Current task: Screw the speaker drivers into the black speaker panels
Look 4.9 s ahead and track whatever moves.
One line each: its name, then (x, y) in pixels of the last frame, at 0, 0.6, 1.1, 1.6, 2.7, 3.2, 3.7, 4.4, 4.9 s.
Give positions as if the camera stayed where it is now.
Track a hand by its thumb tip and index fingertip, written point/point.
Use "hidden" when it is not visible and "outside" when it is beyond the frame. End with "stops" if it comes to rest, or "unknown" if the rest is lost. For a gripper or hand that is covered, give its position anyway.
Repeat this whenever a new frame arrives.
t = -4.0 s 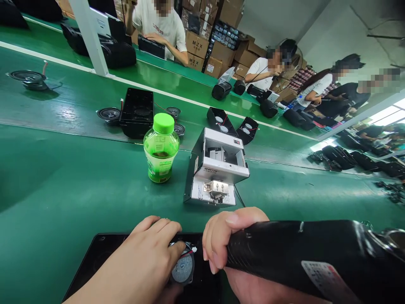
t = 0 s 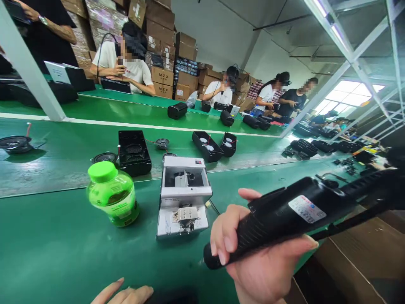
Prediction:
black electric screwdriver: (291, 215) (306, 192) (336, 154) (291, 193) (272, 183) (222, 196) (270, 291) (245, 289) (240, 293)
right hand: (339, 252)/(244, 193) (370, 198)/(280, 174) (353, 154)/(275, 144) (322, 192)/(263, 184) (314, 214)/(223, 180) (267, 207)/(201, 180) (245, 271)/outside (229, 283)/(211, 294) (226, 277)/outside

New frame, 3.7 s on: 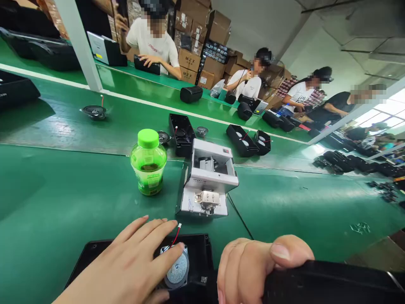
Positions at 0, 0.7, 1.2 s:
black electric screwdriver: (329, 285) (288, 277) (283, 279)
right hand: (290, 261)/(267, 302) (263, 267)/(248, 271) (261, 261)/(244, 295)

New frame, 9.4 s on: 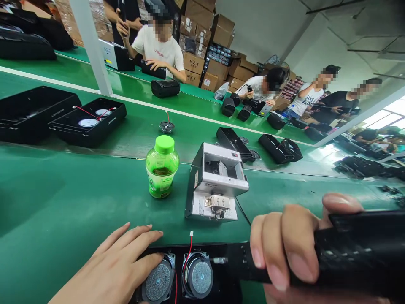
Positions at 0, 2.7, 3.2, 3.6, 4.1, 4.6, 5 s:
black electric screwdriver: (339, 256) hidden outside outside outside hidden (351, 211)
black speaker panel with drivers: hidden (173, 282) (175, 288) (176, 291) (176, 294) (175, 281) (186, 276)

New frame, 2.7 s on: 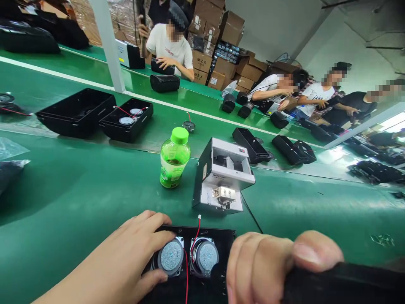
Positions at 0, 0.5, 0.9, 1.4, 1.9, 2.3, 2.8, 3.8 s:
black electric screwdriver: hidden (275, 281) (256, 280) (170, 288) outside (346, 188) (302, 201) (210, 228)
black speaker panel with drivers: (180, 263) (183, 268) (184, 270) (184, 273) (183, 263) (192, 260) (193, 263) (185, 269)
left hand: (153, 274)/(172, 253) (158, 278)/(173, 255) (161, 282)/(173, 256) (159, 278)/(172, 255) (152, 275)/(170, 255) (158, 274)/(177, 245) (170, 276)/(171, 219) outside/(164, 218)

